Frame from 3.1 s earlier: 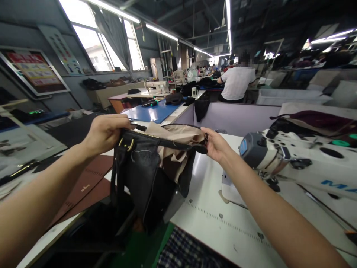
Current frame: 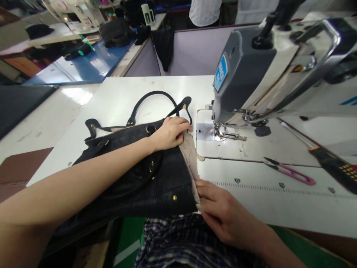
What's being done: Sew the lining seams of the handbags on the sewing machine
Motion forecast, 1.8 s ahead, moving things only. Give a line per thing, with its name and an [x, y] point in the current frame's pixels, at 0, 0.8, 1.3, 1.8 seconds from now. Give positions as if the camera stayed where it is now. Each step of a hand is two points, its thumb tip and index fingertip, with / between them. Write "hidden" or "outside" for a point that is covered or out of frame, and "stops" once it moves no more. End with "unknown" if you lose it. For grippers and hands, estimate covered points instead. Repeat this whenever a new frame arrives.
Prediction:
black handbag with beige lining: [138, 173] [131, 176] stops
left hand: [181, 135]/[191, 132] [181, 146]/[194, 131] [188, 136]/[180, 127] [187, 138]/[180, 130]
right hand: [203, 208]/[195, 220] [187, 205]/[178, 219] [188, 209]/[181, 221] [189, 217]/[180, 224]

